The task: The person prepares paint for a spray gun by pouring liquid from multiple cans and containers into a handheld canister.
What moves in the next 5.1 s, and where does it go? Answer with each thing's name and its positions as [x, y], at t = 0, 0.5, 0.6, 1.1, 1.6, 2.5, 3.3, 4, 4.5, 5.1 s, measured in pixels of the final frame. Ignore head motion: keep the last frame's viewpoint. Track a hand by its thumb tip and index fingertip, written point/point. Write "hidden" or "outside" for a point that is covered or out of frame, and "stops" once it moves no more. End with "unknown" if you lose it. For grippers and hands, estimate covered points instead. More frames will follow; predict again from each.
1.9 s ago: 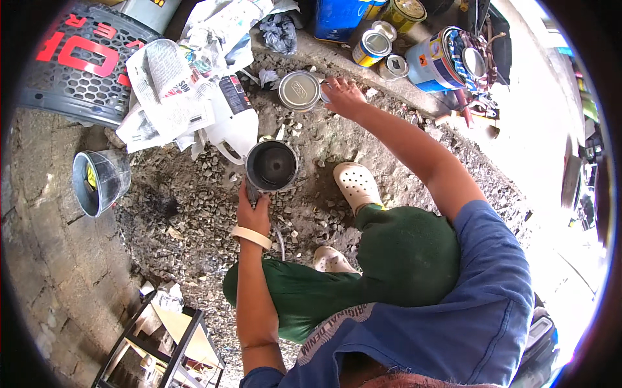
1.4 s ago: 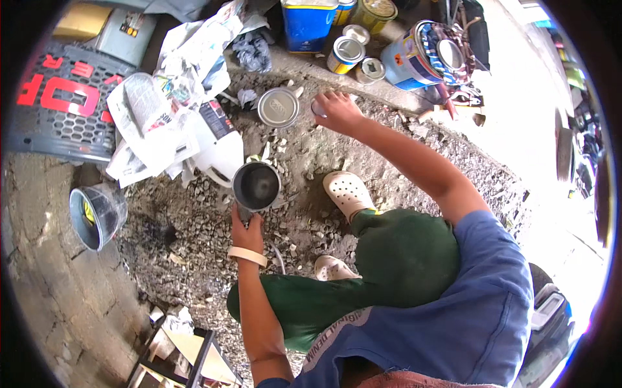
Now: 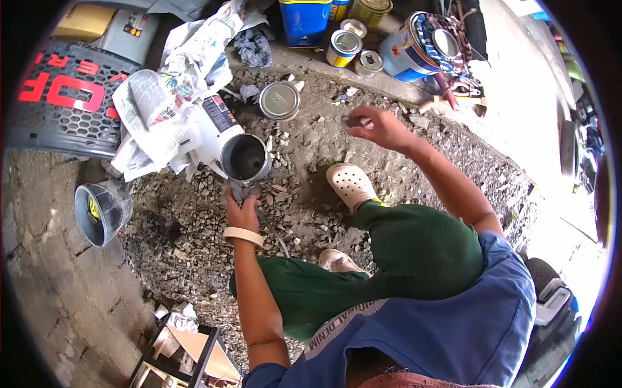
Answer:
metal spray gun with cup: [244, 163] [261, 180] [278, 179] [315, 171] [315, 172] [315, 172] [315, 172] [315, 172] [315, 170] [290, 174]
small round metal can lid: [356, 121] [279, 96] [286, 89] [315, 90] [255, 82] [171, 132] [292, 95] [280, 98] stops
small blue and yellow can: [343, 48] [343, 48] [343, 48] [343, 48] [343, 48] [343, 48] [343, 48] [343, 48] [343, 48] [331, 107]
long pale air hose: [283, 245] [272, 255] [272, 252] [272, 240] [272, 228] [272, 228] [272, 228] hidden hidden hidden
left hand: [251, 195]/[236, 183] [260, 209]/[241, 193] [269, 205]/[251, 190] [299, 193]/[283, 178] [252, 172]/[224, 165] [148, 130]/[162, 110] [240, 174]/[226, 168] [298, 191]/[276, 178] [298, 193]/[282, 180] [278, 201]/[262, 185]
right hand: [351, 131]/[351, 116] [280, 109]/[276, 91] [284, 101]/[284, 82] [313, 103]/[318, 81] [258, 89]/[257, 78] [181, 135]/[170, 127] [292, 71]/[284, 86] [332, 68]/[351, 36] [330, 59]/[365, 27] [338, 128]/[336, 54]

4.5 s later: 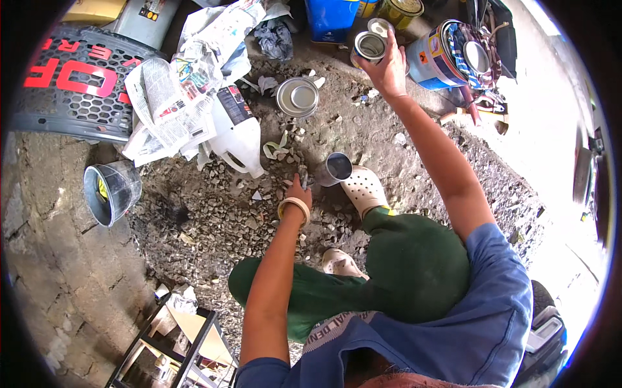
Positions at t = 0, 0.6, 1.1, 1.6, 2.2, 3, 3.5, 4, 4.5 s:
metal spray gun with cup: [328, 170] [302, 176] [285, 172] [284, 165] [281, 166] [286, 164] [300, 159] [304, 132] [253, 163]
small blue and yellow can: [368, 48] [350, 118] [303, 198] [280, 203] [269, 202] [279, 198] [311, 184] [378, 82] [361, 44]
left hand: [309, 190]/[294, 176] [287, 200]/[272, 182] [271, 195]/[252, 175] [272, 193]/[253, 174] [269, 195]/[250, 176] [271, 190]/[249, 174] [281, 188]/[260, 170] [292, 167]/[272, 150] [258, 187]/[242, 175]
right hand: [354, 58]/[393, 29] [355, 137]/[361, 62] [339, 195]/[252, 154] [336, 193]/[203, 183] [336, 192]/[189, 196] [338, 192]/[199, 193] [363, 189]/[230, 163] [377, 88]/[388, 27] [356, 51]/[373, 20]

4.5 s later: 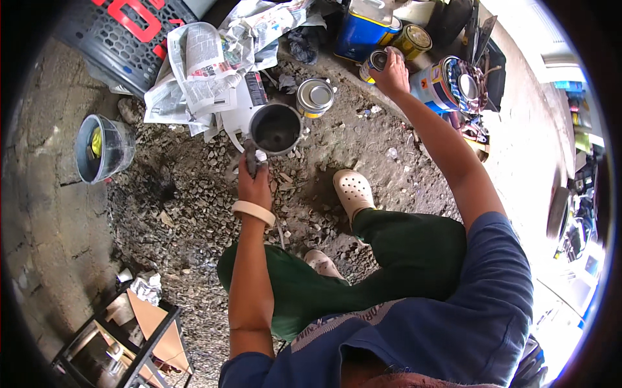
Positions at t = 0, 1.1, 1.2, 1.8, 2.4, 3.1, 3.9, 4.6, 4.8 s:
metal spray gun with cup: [272, 134] [257, 142] [258, 141] [269, 141] [271, 140] [272, 136] [268, 126] [316, 126] [330, 136]
small round metal can lid: [319, 95] [314, 94] [314, 95] [388, 56] [382, 61] stops
large blue rectangular tin: [364, 29] [364, 29] [364, 29] [364, 29] [364, 29] [360, 28] [356, 6] [395, 159] [408, 178]
left hand: [265, 164]/[250, 152] [254, 165]/[240, 155] [254, 165]/[241, 155] [262, 166]/[249, 154] [262, 165]/[251, 154] [262, 165]/[245, 153] [257, 162]/[243, 152] [294, 154]/[271, 136] [305, 161]/[282, 141]
right hand: [370, 70]/[390, 47] [324, 107]/[302, 97] [324, 108]/[303, 97] [374, 61]/[389, 55] [373, 70]/[380, 63] outside outside [433, 162]/[396, 118] [439, 179]/[395, 149]

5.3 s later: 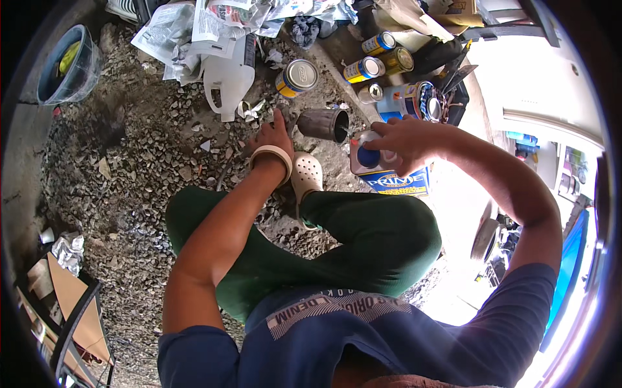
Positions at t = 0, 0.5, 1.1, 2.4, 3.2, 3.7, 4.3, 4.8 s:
metal spray gun with cup: [317, 124] [322, 127] [320, 99] [220, 99] [239, 101] [219, 105] [222, 102] [234, 103]
small round metal can lid: [371, 66] [371, 66] [371, 66] [371, 66] [371, 66] [371, 56] [378, 40] [378, 40]
small blue and yellow can: [362, 70] [362, 70] [362, 70] [362, 70] [362, 70] [361, 63] [375, 42] [375, 42]
large blue rectangular tin: [389, 165] [391, 166] [383, 126] [356, 38] [353, 27] stops
medium yellow paint can with metal lid: [296, 79] [296, 79] [296, 79] [296, 79] [296, 79] [296, 79] [296, 79] [314, 76]
long pale air hose: hidden hidden hidden hidden [230, 210] [237, 199] stops
left hand: [284, 137]/[274, 110] [291, 136]/[280, 111] [290, 119]/[275, 99] [198, 131]/[175, 116] [221, 125]/[201, 110] [214, 126]/[199, 113] [214, 124]/[198, 110] [223, 126]/[207, 112]
right hand: [403, 174]/[368, 147] [407, 175]/[373, 151] [404, 148]/[394, 107] [363, 7]/[375, 9] [385, 17]/[398, 11] [360, 61]/[377, 44] [301, 90]/[312, 62] [314, 84]/[337, 53]

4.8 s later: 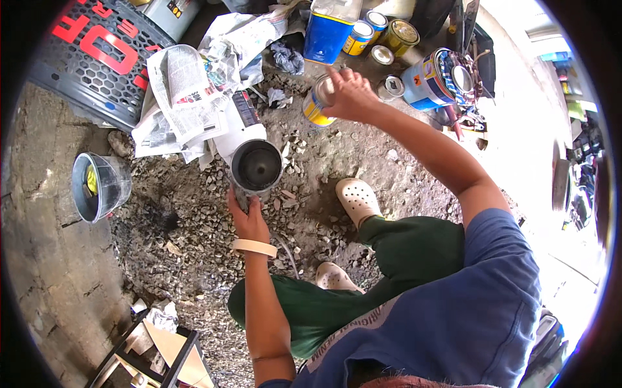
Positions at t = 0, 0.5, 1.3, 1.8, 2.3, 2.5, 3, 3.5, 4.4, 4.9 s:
metal spray gun with cup: [255, 170] [283, 163] [287, 143] [282, 194] hidden hidden hidden hidden hidden hidden
medium yellow paint can with metal lid: [322, 100] [360, 60] [365, 58] [365, 58] [365, 58] [365, 58] hidden hidden hidden hidden
round spray gun cup lid: [462, 79] [462, 79] [465, 69] [309, 94] hidden hidden hidden hidden hidden hidden
long pale air hose: [289, 254] [296, 259] hidden hidden hidden hidden hidden hidden outside hidden
left hand: [253, 197]/[235, 187] [273, 190]/[255, 176] [273, 181]/[256, 168] [260, 234]/[236, 212] outside unknown
right hand: [324, 112]/[329, 66] [356, 80]/[371, 40] [462, 76]/[462, 50] [381, 158]/[382, 56] unknown

